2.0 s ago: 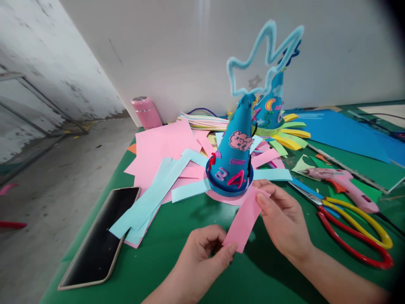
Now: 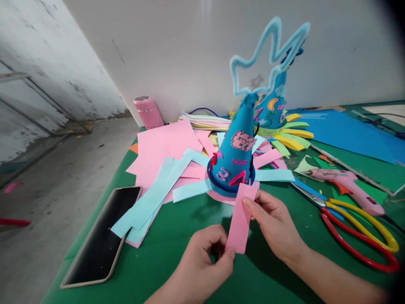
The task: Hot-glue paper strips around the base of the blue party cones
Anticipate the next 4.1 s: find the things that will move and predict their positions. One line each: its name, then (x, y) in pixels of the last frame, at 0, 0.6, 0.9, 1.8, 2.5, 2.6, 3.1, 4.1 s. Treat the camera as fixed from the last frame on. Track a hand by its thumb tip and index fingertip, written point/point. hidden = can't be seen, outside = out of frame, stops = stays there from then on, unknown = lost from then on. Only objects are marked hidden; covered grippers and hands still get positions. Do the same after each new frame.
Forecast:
folded pink paper strip: (241, 219) (248, 215) (245, 217) (231, 223) (227, 227) (228, 228) (233, 219) (227, 253)
left hand: (233, 249)/(231, 261) (237, 240)/(241, 252) (248, 244)/(244, 260) (237, 236)/(229, 252) (214, 240)/(212, 258) (215, 240)/(213, 258) (220, 240)/(215, 260) (232, 222)/(230, 235)
right hand: (245, 201)/(242, 206) (261, 189)/(261, 197) (257, 192)/(258, 201) (226, 225)/(231, 235) (255, 202)/(249, 183) (247, 212)/(244, 187) (244, 212)/(241, 210) (231, 216)/(230, 223)

